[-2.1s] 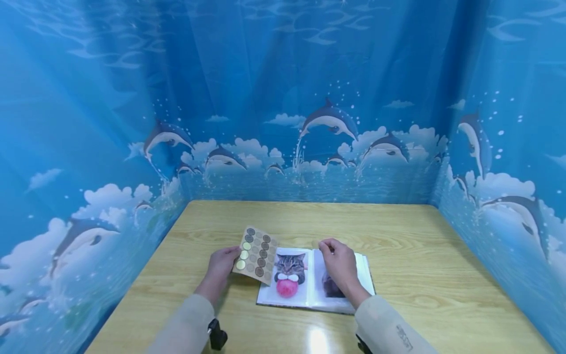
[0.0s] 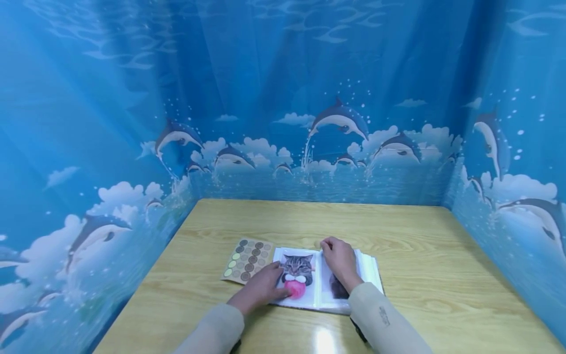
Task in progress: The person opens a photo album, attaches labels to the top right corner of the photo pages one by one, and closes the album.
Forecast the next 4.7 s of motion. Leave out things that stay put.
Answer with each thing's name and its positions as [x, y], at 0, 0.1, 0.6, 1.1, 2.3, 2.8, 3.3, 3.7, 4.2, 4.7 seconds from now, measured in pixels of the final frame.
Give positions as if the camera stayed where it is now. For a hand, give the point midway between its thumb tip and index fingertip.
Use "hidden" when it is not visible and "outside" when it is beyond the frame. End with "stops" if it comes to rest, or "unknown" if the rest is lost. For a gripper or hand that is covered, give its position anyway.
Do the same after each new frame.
right hand: [321, 244] [321, 244] [320, 244] [319, 247] [309, 261] [304, 269] stops

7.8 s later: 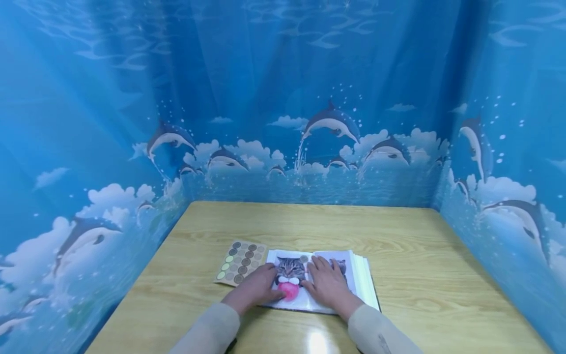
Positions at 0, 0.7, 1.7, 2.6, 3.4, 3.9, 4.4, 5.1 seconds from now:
sheet of round stickers: [241, 263] [241, 263] [239, 264] [245, 256] [305, 247] [321, 255] stops
left hand: [281, 282] [267, 274] [231, 272] [234, 259] [299, 250] [314, 254] [306, 249] [310, 250]
right hand: [304, 273] [322, 275] [318, 274] [328, 270] [321, 250] [332, 256] [341, 260] [340, 242]

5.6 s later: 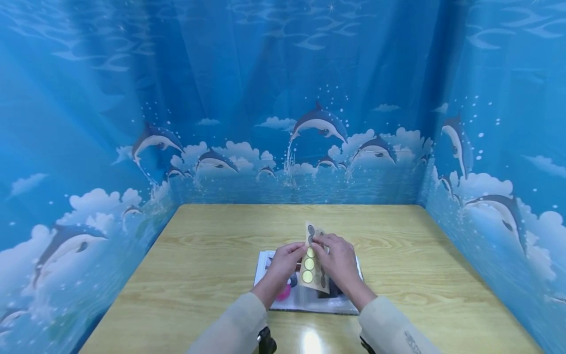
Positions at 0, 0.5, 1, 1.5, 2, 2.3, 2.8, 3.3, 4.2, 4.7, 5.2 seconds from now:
sheet of round stickers: [313, 261] [315, 266] [314, 268] [300, 259] [252, 265] [233, 269] [232, 271] stops
round sticker label: hidden hidden hidden [325, 239] [337, 243] [342, 244] [344, 246] [342, 248] [340, 250] stops
left hand: [309, 246] [312, 246] [310, 247] [290, 247] [237, 253] [213, 259] [231, 255] [268, 257] [314, 279] [317, 283] [317, 283]
right hand: [311, 242] [311, 242] [315, 243] [327, 239] [341, 242] [346, 244] [347, 247] [346, 249] [344, 249] [342, 248] [339, 246]

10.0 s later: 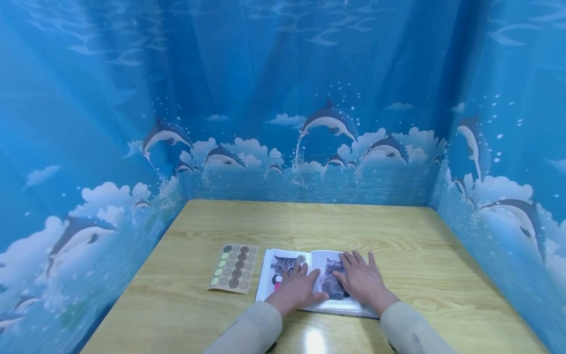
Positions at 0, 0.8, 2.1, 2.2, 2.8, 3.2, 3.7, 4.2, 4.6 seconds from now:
right hand: [336, 264] [334, 265] [336, 263] [338, 264] [355, 273] [357, 274] [352, 272] stops

